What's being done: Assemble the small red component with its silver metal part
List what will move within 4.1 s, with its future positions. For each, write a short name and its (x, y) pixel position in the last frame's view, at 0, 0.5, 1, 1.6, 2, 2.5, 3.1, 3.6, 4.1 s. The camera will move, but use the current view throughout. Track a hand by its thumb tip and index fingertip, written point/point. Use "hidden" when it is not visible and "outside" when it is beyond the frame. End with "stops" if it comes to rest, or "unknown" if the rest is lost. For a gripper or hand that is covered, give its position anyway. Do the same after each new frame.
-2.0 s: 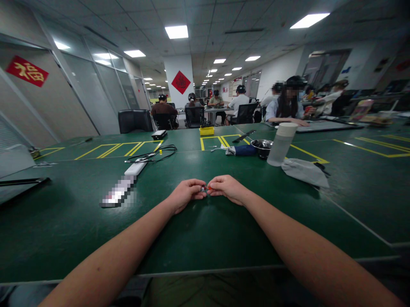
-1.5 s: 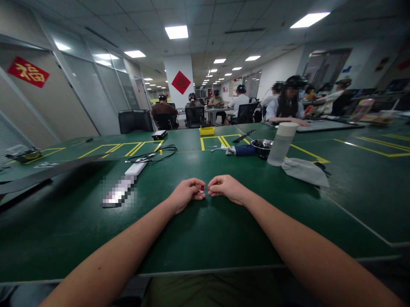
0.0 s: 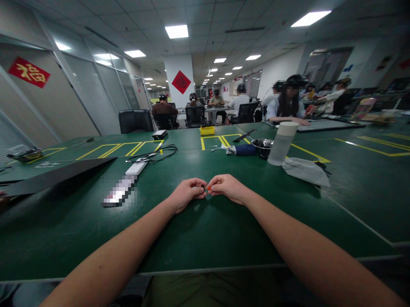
small silver metal part: (204, 188) (204, 187) (203, 185) (204, 186) (203, 185) (197, 187) stops
right hand: (210, 189)/(209, 187) (211, 191)/(208, 186) (210, 186)/(208, 184) (209, 185)/(209, 184) (210, 186)/(207, 185) (211, 179)/(208, 181) (209, 192)/(204, 186) (239, 167)/(237, 164) (295, 160)/(285, 163)

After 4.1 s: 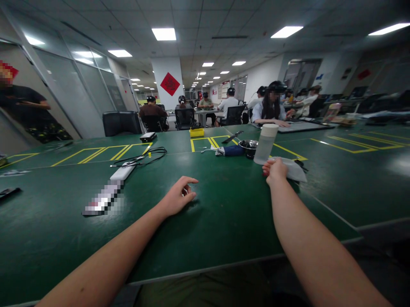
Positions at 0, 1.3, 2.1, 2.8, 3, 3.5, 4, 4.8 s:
small red component: hidden (203, 193) (197, 192) (191, 190) (191, 190) (192, 190) (194, 189) (195, 187)
small silver metal part: (185, 192) (196, 195) (197, 193) (199, 190) stops
left hand: (194, 194)/(198, 183) (197, 203)/(197, 202) (190, 194)/(193, 193) (191, 190)/(194, 186) (192, 193)/(194, 190) (192, 193)/(197, 190) (192, 194)/(199, 189) (191, 189)/(195, 188)
right hand: (278, 159)/(268, 162) (206, 183)/(203, 183) (198, 196)/(195, 193) (199, 191)/(194, 184) (200, 193)/(196, 188) (199, 192)/(195, 188) (200, 190)/(195, 187) (199, 184)/(197, 185)

